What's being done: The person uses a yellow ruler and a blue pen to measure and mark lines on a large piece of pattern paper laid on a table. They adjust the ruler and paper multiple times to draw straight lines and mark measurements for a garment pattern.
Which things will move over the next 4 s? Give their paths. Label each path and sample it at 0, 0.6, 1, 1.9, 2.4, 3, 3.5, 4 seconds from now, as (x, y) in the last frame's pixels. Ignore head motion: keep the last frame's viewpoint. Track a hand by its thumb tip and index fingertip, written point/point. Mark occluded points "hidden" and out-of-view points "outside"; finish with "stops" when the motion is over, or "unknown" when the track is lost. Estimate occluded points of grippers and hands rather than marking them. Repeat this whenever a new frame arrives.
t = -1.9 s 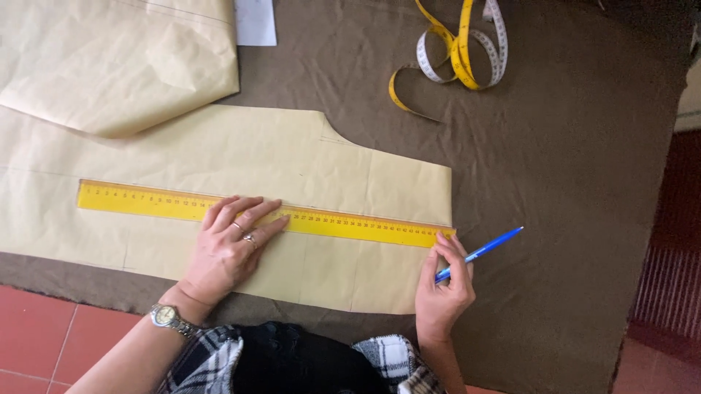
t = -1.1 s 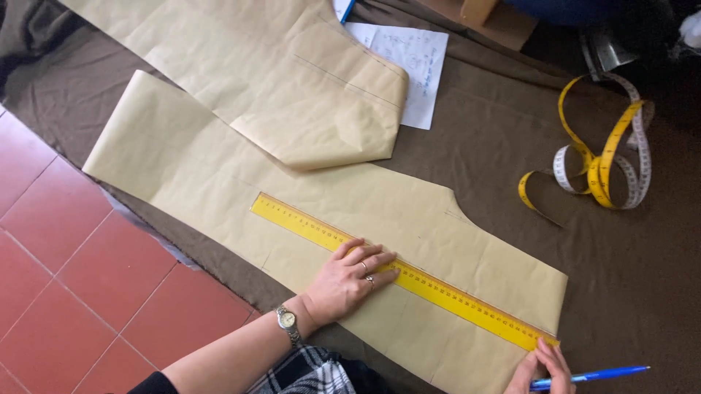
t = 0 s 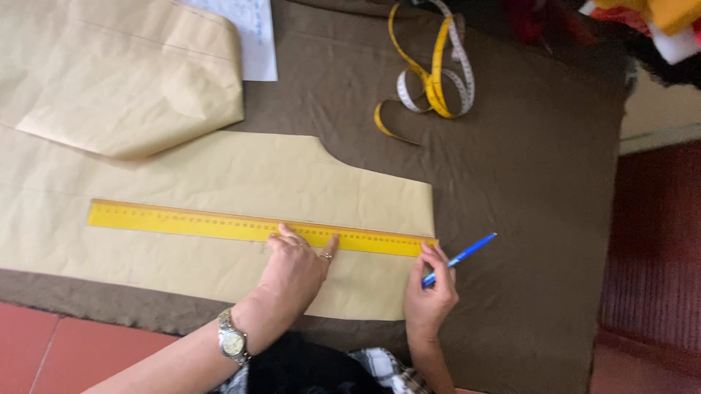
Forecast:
blue pen: (460, 257) (460, 257) (459, 257) (460, 257) (481, 254) (476, 251) (436, 235) (436, 240)
left hand: (313, 259)/(337, 236) (334, 285)/(350, 238) (335, 293)/(350, 239) (346, 296)/(368, 240) (337, 275)/(362, 239) (332, 266)/(362, 242) stops
right hand: (422, 257)/(420, 256) (423, 258)/(420, 256) (421, 258)/(419, 256) (421, 258)/(418, 256) (441, 255)/(441, 246) (465, 246)/(460, 224) (448, 240)/(432, 216) (426, 238)/(425, 227)

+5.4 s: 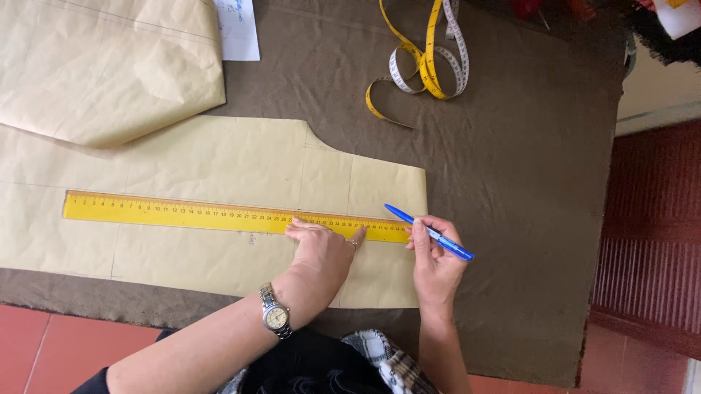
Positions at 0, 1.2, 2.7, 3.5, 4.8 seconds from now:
blue pen: (429, 232) (410, 235) (412, 235) (412, 236) hidden
left hand: (329, 253)/(358, 231) (330, 254)/(359, 230) (328, 254)/(357, 229) (337, 246)/(361, 225) (101, 165)/(82, 145)
right hand: (416, 224)/(418, 219) (390, 238)/(386, 222) (392, 237)/(386, 227) (394, 239)/(385, 229) unknown

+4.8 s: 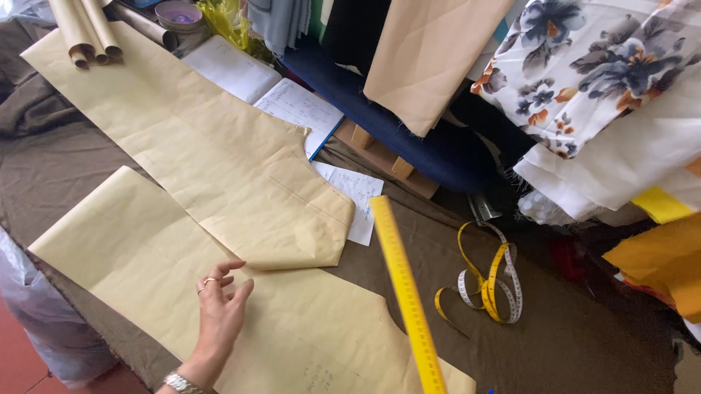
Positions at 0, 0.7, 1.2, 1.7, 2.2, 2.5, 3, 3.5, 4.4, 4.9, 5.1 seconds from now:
yellow ruler: hidden hidden (345, 356) (137, 372) outside outside outside outside stops
blue pen: hidden hidden outside (392, 379) (392, 293) (380, 292) (385, 294) (390, 305) stops
beige paper trouser pattern with curled corner: (203, 148) (196, 170) (241, 256) stops
left hand: (251, 282)/(248, 265) (271, 303)/(274, 278) outside (139, 385)/(154, 390) (201, 381)/(201, 359) outside/(227, 368) outside/(235, 365) outside/(238, 368) outside/(247, 368) (241, 391)/(239, 375) (242, 392)/(239, 376)

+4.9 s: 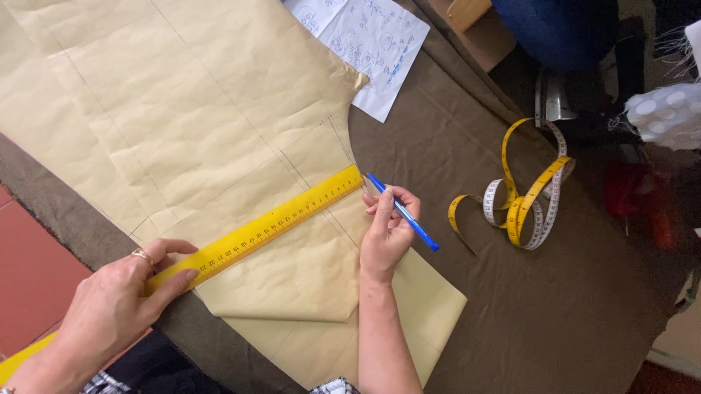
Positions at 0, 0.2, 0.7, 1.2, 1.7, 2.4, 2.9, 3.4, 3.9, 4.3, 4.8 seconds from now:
yellow ruler: (162, 281) (162, 283) (161, 285) (164, 283) (166, 283) (119, 133) (129, 136) stops
blue pen: (402, 211) (402, 211) (406, 212) (408, 211) (433, 214) (416, 333) (428, 285) (424, 266) (431, 271) (434, 278) (429, 304)
beige paper trouser pattern with curled corner: (203, 109) (203, 109) (203, 109) (203, 109) (203, 109) (203, 109) (141, 83) (152, 82) (157, 87) (180, 78) (179, 80)
left hand: (189, 273)/(190, 252) (189, 273)/(190, 253) (187, 275)/(187, 254) (189, 274)/(190, 255) (190, 273)/(190, 257) (143, 119)/(137, 99) (201, 313)/(247, 298) (245, 317)/(275, 289) (218, 287)/(267, 273) (221, 285)/(269, 274) (246, 304)/(285, 272)
right hand: (388, 195)/(387, 193) (388, 196)/(387, 192) (396, 196)/(393, 189) (398, 196)/(393, 188) (421, 198)/(416, 194) (404, 300)/(391, 297) (405, 261)/(413, 244) (396, 246)/(401, 246) (408, 264)/(415, 258) (409, 266)/(421, 257) (399, 277)/(423, 292)

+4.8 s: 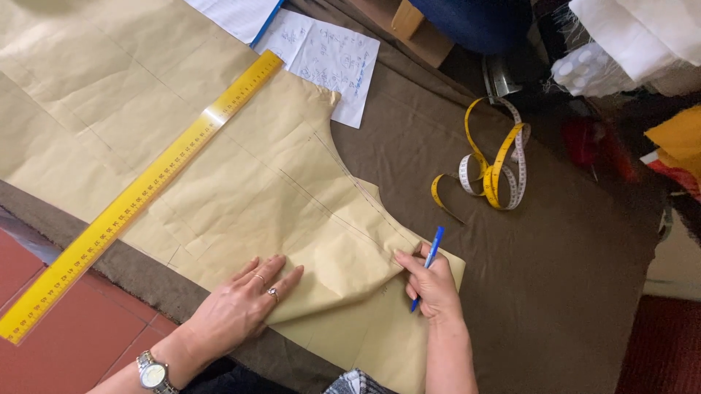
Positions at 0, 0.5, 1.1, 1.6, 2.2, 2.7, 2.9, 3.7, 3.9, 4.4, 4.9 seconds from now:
blue pen: (427, 268) (414, 268) (414, 267) (415, 262) (417, 260) (421, 252) (424, 249) (418, 246) (420, 246) (423, 245) (467, 265)
beige paper trouser pattern with curled corner: (186, 126) (202, 143) (177, 117) (163, 121) (185, 117) (184, 117) (189, 114) (221, 133) (224, 139) (225, 142) (228, 131)
left hand: (272, 301)/(299, 266) (299, 339)/(317, 326) (307, 333)/(330, 321) (302, 318)/(345, 305) (329, 334)/(347, 324) (318, 321)/(314, 317) (323, 320)/(307, 320) (348, 331)/(323, 333) (350, 351)/(328, 332) (329, 315)/(381, 272) (340, 332)/(393, 270)
right hand: (396, 252)/(420, 260) (387, 256)/(406, 264) (390, 250)/(406, 265) (390, 248)/(407, 261) (393, 243)/(410, 256) (396, 242)/(403, 257) (398, 239)/(410, 252) (399, 243)/(411, 254) (398, 242)/(410, 256) (395, 244)/(405, 253) (485, 247)/(445, 231)

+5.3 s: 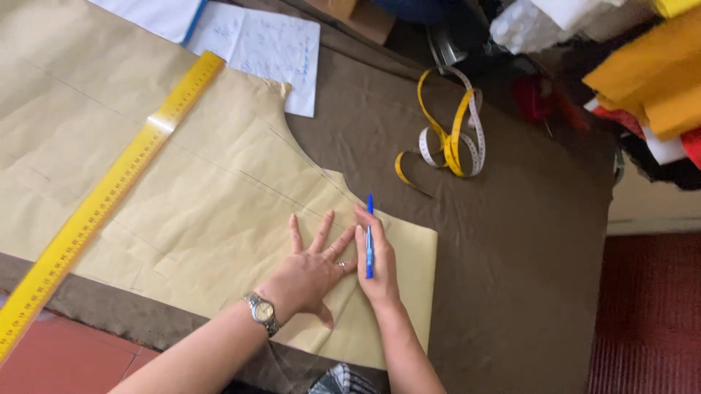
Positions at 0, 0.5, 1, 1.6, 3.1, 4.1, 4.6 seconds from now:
yellow ruler: (101, 202) (101, 202) (101, 202) (101, 202) (101, 202) (86, 208) (149, 269)
blue pen: (370, 236) (333, 230) (336, 239) (330, 237) stops
beige paper trouser pattern with curled corner: (164, 148) (120, 123) (109, 134) (103, 127) (129, 128) stops
left hand: (327, 331)/(364, 259) (334, 335)/(332, 242) (337, 324)/(315, 235) (301, 216)/(292, 171) (298, 189)/(267, 143) (138, 184)/(111, 168) (193, 250)/(182, 225)
right hand: (359, 227)/(356, 207) (313, 227)/(325, 204) (311, 240)/(328, 214) (293, 252)/(326, 212) (293, 252)/(326, 212) (290, 257)/(326, 217) (290, 249)/(323, 212)

